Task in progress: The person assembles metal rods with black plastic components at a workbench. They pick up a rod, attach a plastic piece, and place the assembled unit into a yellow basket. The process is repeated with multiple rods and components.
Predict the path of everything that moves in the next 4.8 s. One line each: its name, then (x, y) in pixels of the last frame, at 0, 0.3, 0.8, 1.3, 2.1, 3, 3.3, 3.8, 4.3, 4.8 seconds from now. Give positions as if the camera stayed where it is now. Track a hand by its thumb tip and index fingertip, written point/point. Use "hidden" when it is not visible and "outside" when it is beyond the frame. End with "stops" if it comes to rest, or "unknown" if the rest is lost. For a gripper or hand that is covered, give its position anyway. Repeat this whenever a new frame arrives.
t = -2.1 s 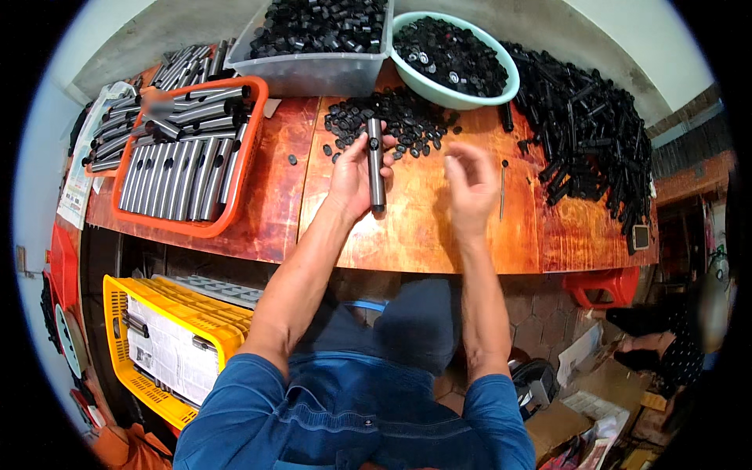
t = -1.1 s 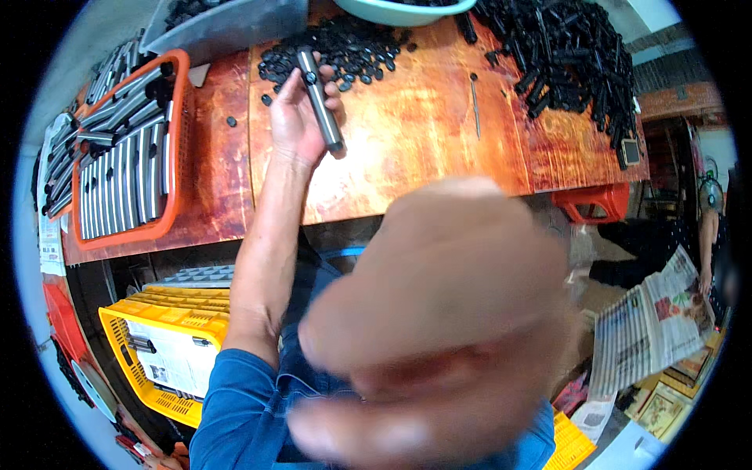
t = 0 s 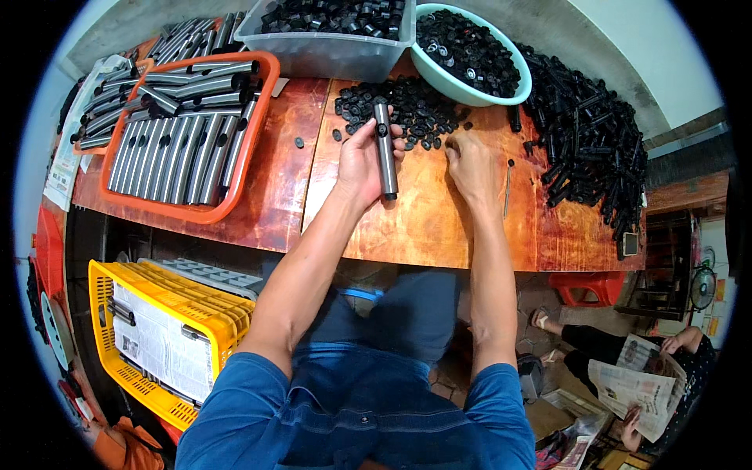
steel tube with side hole: (385, 149) (391, 153) (405, 162) (409, 166) (405, 172) (410, 170) (409, 171) (407, 173) (405, 177) (418, 174)
small black oval button: hidden (455, 149) (422, 145) (418, 146) (413, 147) (416, 146) (416, 148) (414, 149) hidden hidden
left hand: (374, 119)/(391, 108) (380, 121)/(398, 111) (400, 132)/(412, 127) (412, 137)/(422, 129) (408, 140)/(423, 141) (422, 147)/(428, 142) (414, 143)/(426, 139) (413, 142)/(425, 144) (418, 149)/(425, 150) (431, 183)/(431, 153)
right hand: (454, 148)/(454, 138) (452, 151)/(456, 142) (428, 157)/(432, 141) (422, 157)/(425, 142) (431, 154)/(435, 143) (439, 152)/(437, 148) (439, 153)/(438, 149) (438, 153)/(436, 150) (436, 154)/(436, 151) (442, 158)/(438, 147)

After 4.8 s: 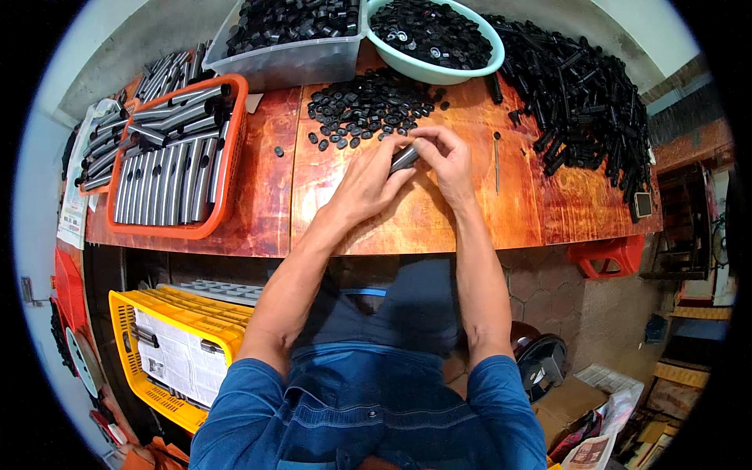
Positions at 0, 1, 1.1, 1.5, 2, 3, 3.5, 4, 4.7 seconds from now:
steel tube with side hole: (395, 163) (391, 176) (390, 177) (386, 186) (388, 191) (347, 172) (184, 351) (229, 353) (229, 355)
left hand: (409, 170)/(404, 141) (399, 186)/(402, 166) (394, 189)/(397, 168) (392, 196)/(396, 172) (396, 199)/(394, 179) (334, 194)/(334, 181) (180, 340)/(188, 342) (227, 350)/(226, 355) (231, 352)/(233, 359)
right hand: (416, 144)/(412, 133) (413, 175)/(410, 167) (414, 177)/(411, 168) (412, 171)/(412, 169) (400, 141)/(411, 143) (447, 116)/(444, 119) (437, 117)/(438, 123) (434, 120)/(436, 126) (431, 122)/(432, 128)

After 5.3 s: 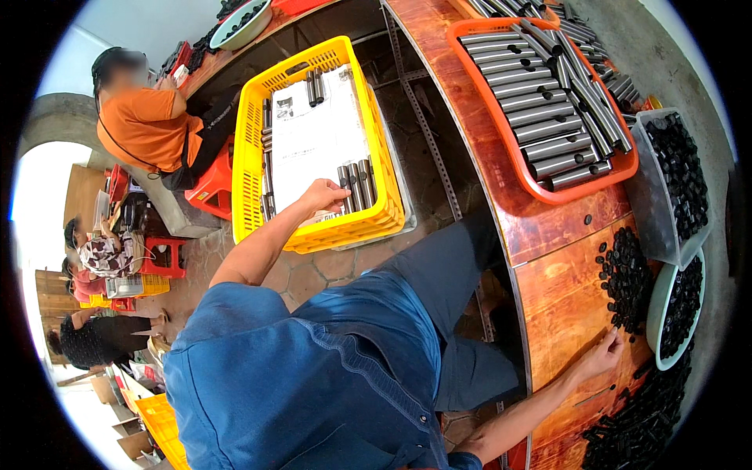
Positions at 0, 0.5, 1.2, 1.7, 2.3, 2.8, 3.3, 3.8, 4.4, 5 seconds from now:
steel tube with side hole: hidden hidden hidden hidden (633, 283) (602, 318) (602, 315) (603, 294) (604, 296) (602, 305)
long black plastic insert: hidden hidden hidden hidden hidden hidden hidden hidden (588, 435) (584, 368)
left hand: (348, 192)/(341, 195) (347, 189)/(338, 193) (489, 72)/(499, 57) (545, 40)/(563, 37) (625, 254)/(621, 253) (600, 304)/(600, 299) (615, 319)/(609, 322) (621, 285)/(620, 298) (623, 283)/(625, 298) (617, 306)/(620, 305)
right hand: (617, 330)/(609, 332) (616, 329)/(609, 332) (611, 326)/(606, 330) (610, 324)/(604, 327) (620, 336)/(617, 322) (618, 334)/(619, 325) (619, 329)/(618, 325) (619, 374)/(618, 374) (575, 434)/(574, 443) (558, 386)/(569, 377)

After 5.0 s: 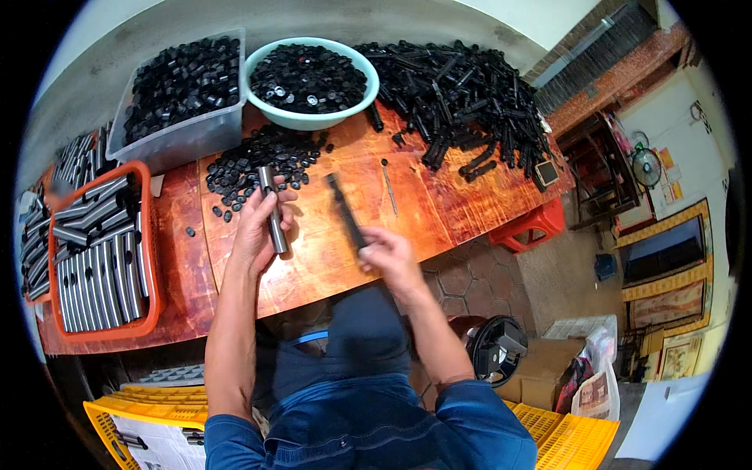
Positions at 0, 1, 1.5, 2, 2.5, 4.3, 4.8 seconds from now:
steel tube with side hole: (273, 210) (249, 198) (243, 194) (242, 195) (248, 194) (311, 161) (310, 161)
long black plastic insert: (348, 216) (303, 241) (301, 250) (293, 256) (293, 255) (295, 233) (293, 233)
left hand: (273, 192)/(280, 180) (229, 182)/(249, 171) (222, 182)/(237, 175) (217, 184)/(235, 170) (224, 181)/(242, 165) (302, 205)/(311, 196) (297, 205)/(308, 203)
right hand: (364, 250)/(359, 230) (311, 260)/(307, 261) (313, 257)/(301, 257) (309, 261)/(295, 270) (304, 252)/(287, 264) (313, 163)/(306, 162) (312, 165)/(304, 166)

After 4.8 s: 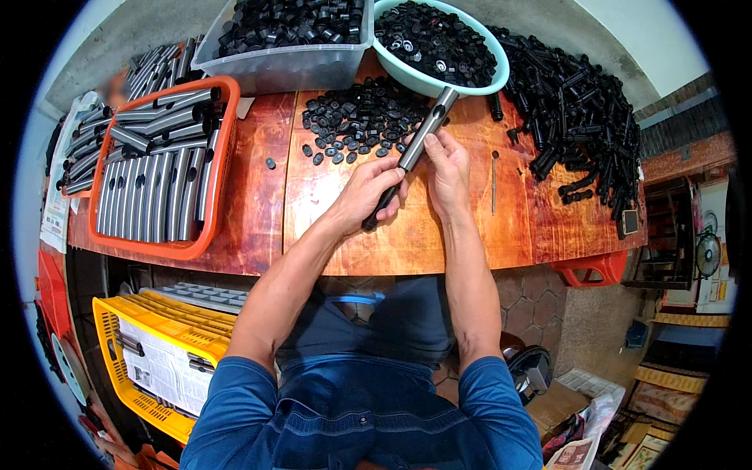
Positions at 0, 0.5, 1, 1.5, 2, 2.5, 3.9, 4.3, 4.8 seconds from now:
steel tube with side hole: (428, 129) (427, 130) (423, 131) (411, 136) (360, 171) (344, 164) (365, 164) stops
long black plastic insert: (387, 197) (387, 197) (387, 198) (389, 206) (382, 240) (374, 226) (389, 207) stops
left hand: (400, 171)/(411, 172) (400, 170)/(409, 179) (397, 173)/(409, 175) (383, 144)/(400, 162) (335, 123)/(364, 126) (308, 123)/(338, 129) (344, 126)/(352, 128) (346, 125)/(351, 125) (351, 128)/(353, 123)
right hand: (429, 133)/(419, 132) (429, 133)/(418, 133) (424, 136)/(414, 136) (413, 143)/(404, 134) (374, 171)/(369, 173) (410, 217)/(392, 205) (403, 208)/(402, 198) (398, 210)/(400, 202) (389, 212)/(397, 201)

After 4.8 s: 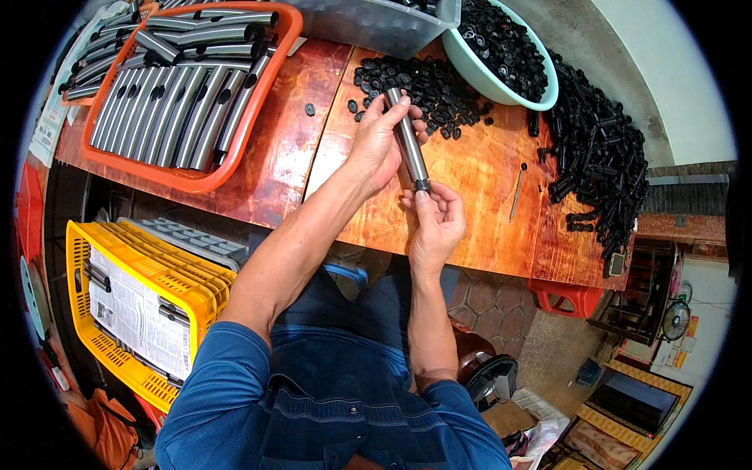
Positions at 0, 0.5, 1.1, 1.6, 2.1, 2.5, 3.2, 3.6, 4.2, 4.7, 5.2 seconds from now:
steel tube with side hole: (407, 136) (405, 136) (407, 148) (411, 157) (415, 149) (404, 134) (421, 160) (420, 149) (432, 144) (422, 138) (428, 139)
long black plastic insert: (422, 186) (420, 185) (411, 205) (411, 208) hidden hidden hidden hidden hidden hidden hidden
left hand: (404, 98)/(406, 95) (408, 101)/(403, 96) (397, 94)/(423, 110) (402, 108)/(423, 124) (404, 99)/(433, 110) (390, 88)/(425, 102) (450, 158)/(433, 166) (451, 155)/(433, 157) outside outside (411, 88)/(416, 72)
right hand: (421, 192)/(429, 183) (419, 192)/(426, 184) (463, 170)/(442, 155) (474, 173)/(443, 156) (455, 159)/(439, 152) (398, 173)/(420, 156) (409, 176)/(416, 160) (407, 170)/(417, 146) (408, 162)/(418, 158) (407, 162)/(419, 156) (422, 166)/(427, 156)

